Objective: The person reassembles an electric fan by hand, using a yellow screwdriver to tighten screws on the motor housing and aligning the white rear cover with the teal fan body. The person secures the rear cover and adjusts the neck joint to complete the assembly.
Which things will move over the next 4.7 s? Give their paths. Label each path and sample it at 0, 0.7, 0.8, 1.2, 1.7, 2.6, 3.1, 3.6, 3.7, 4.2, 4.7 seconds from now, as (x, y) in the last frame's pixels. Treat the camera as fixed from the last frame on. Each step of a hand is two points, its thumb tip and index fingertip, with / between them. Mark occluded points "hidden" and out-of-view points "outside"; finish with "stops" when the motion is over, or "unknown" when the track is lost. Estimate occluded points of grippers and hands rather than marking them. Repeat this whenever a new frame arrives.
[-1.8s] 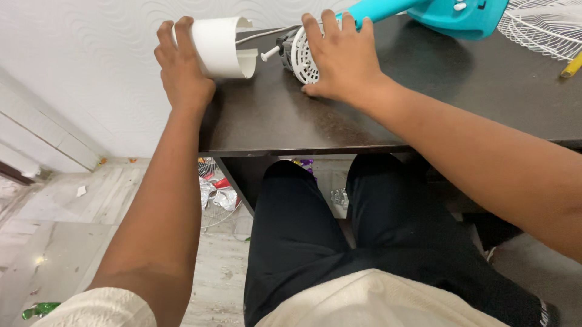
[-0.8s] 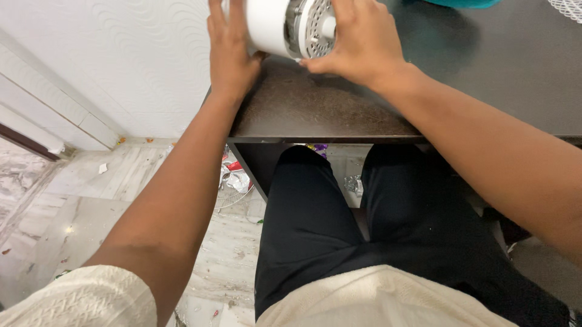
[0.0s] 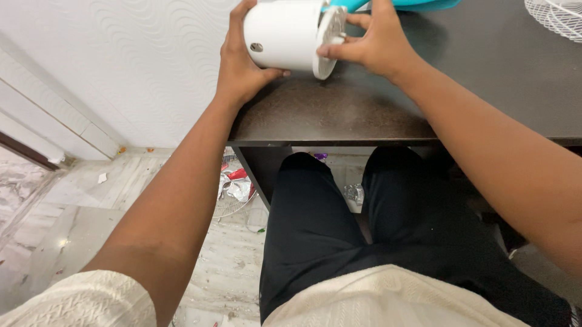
white rear motor cover: (282, 35) (300, 44) (299, 44) (301, 41) (307, 29) (359, 30) (359, 31) (332, 28) (329, 29) (333, 29) (339, 34)
teal fan body with motor: (353, 5) outside outside outside outside outside outside outside outside outside outside
left hand: (294, 74)/(258, 5) (306, 83)/(273, 9) (308, 84)/(274, 10) (307, 81)/(272, 5) (319, 71)/outside (358, 74)/outside (353, 69)/(323, 3) (333, 68)/(303, 8) (333, 68)/(300, 6) (345, 73)/(304, 9) (347, 80)/(314, 7)
right hand: (325, 57)/outside (353, 23)/(360, 48) (357, 22)/(360, 48) (356, 34)/(365, 43) (375, 28)/(374, 15) outside/(381, 10) outside/(379, 8) (382, 23)/outside (375, 36)/outside (362, 43)/outside (369, 35)/outside

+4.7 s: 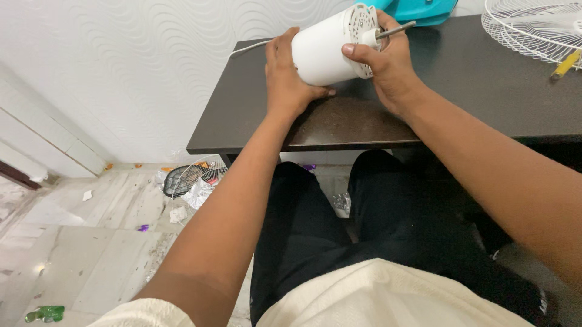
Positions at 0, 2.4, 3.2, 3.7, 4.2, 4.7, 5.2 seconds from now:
white rear motor cover: (320, 50) (327, 45) (316, 42) (300, 45) (298, 48) (305, 46) (310, 44)
teal fan body with motor: (382, 5) hidden (426, 12) (392, 15) outside outside (393, 7)
left hand: (330, 92)/(296, 26) (337, 89)/(301, 35) (325, 84)/(288, 36) (307, 83)/(281, 29) (300, 84)/(285, 25) (307, 83)/(286, 22) (308, 85)/(287, 20)

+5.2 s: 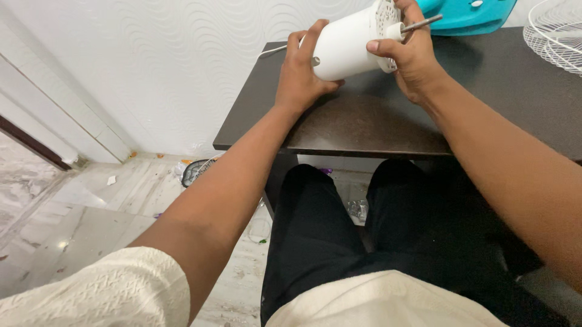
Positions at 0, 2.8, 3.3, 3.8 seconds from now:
white rear motor cover: (346, 45) (350, 51) (350, 50) (331, 48)
teal fan body with motor: (436, 11) hidden hidden (441, 36)
left hand: (339, 87)/(325, 21) (356, 70)/(324, 23) (355, 68)/(338, 31) (351, 62)/(314, 19)

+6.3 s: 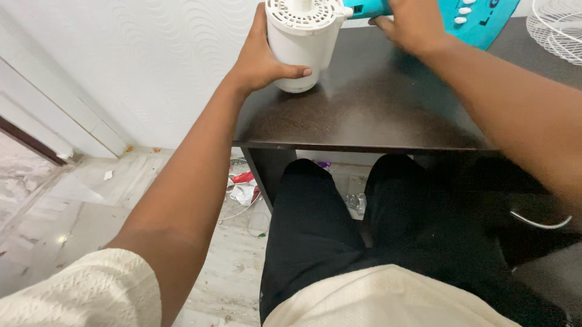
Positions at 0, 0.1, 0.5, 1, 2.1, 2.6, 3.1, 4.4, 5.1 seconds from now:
teal fan body with motor: (387, 6) (382, 7) (380, 17) (396, 26) (409, 29) (403, 25) (402, 24) (415, 13) (415, 13)
left hand: (306, 75)/(282, 3) (305, 75)/(281, 1) (296, 75)/outside (293, 69)/(281, 7) (317, 60)/outside (309, 45)/outside (311, 35)/outside (483, 17)/outside (458, 77)/(463, 63)

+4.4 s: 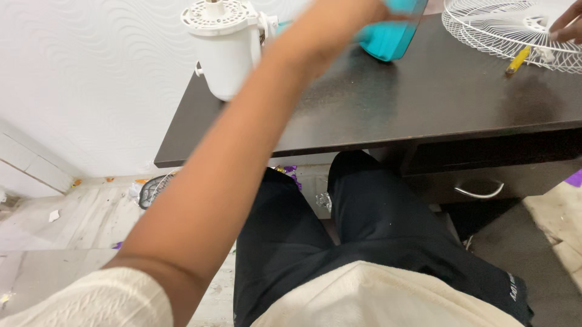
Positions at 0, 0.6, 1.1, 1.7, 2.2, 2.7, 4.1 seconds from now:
white rear motor cover: (226, 62) (226, 62) (226, 62) (226, 62) (230, 68) (230, 53) (236, 47)
teal fan body with motor: (364, 35) (364, 35) (364, 35) (364, 35) (332, 28) (347, 32) (348, 24)
white wing screw: (545, 55) (545, 55) (541, 55) (408, 5) (370, 23) hidden (472, 25)
left hand: (392, 25)/(386, 6) (385, 79)/(387, 65) (380, 76)/(380, 63) (275, 5)/outside (245, 51)/(219, 8) (269, 75)/(214, 5) (239, 92)/(244, 44)
right hand: (540, 36)/(543, 36) (533, 24)/(539, 22) (542, 17)/(552, 12) (416, 23)/(423, 10) (368, 37)/(371, 13) (432, 21)/(439, 3) (427, 53)/(462, 28)

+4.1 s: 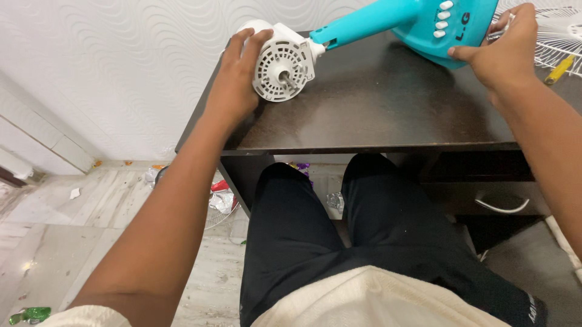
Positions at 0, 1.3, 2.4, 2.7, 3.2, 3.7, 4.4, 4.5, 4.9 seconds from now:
white rear motor cover: (261, 38) (241, 46) stops
teal fan body with motor: (375, 18) (373, 9) (369, 5) (367, 6) (369, 13) (368, 14) (373, 15) stops
white wing screw: (507, 24) (322, 6) (311, 12) (311, 14) (316, 21) (315, 20) (320, 20) stops
left hand: (260, 84)/(269, 35) (321, 45)/(296, 18) (319, 46)/(294, 22) (318, 47)/(295, 26) (322, 51)/(299, 30) (321, 52)/(301, 33) (323, 16)/(309, 30) (324, 18)/(309, 31) (324, 22)/(302, 24)
right hand: (456, 51)/(496, 27) (330, 7)/(329, 0) (324, 17)/(306, 1) (315, 18)/(321, 5) (325, 13)/(323, 0) (326, 17)/(327, 18) (338, 38)/(324, 24) (339, 40)/(324, 23) (343, 44)/(330, 29)

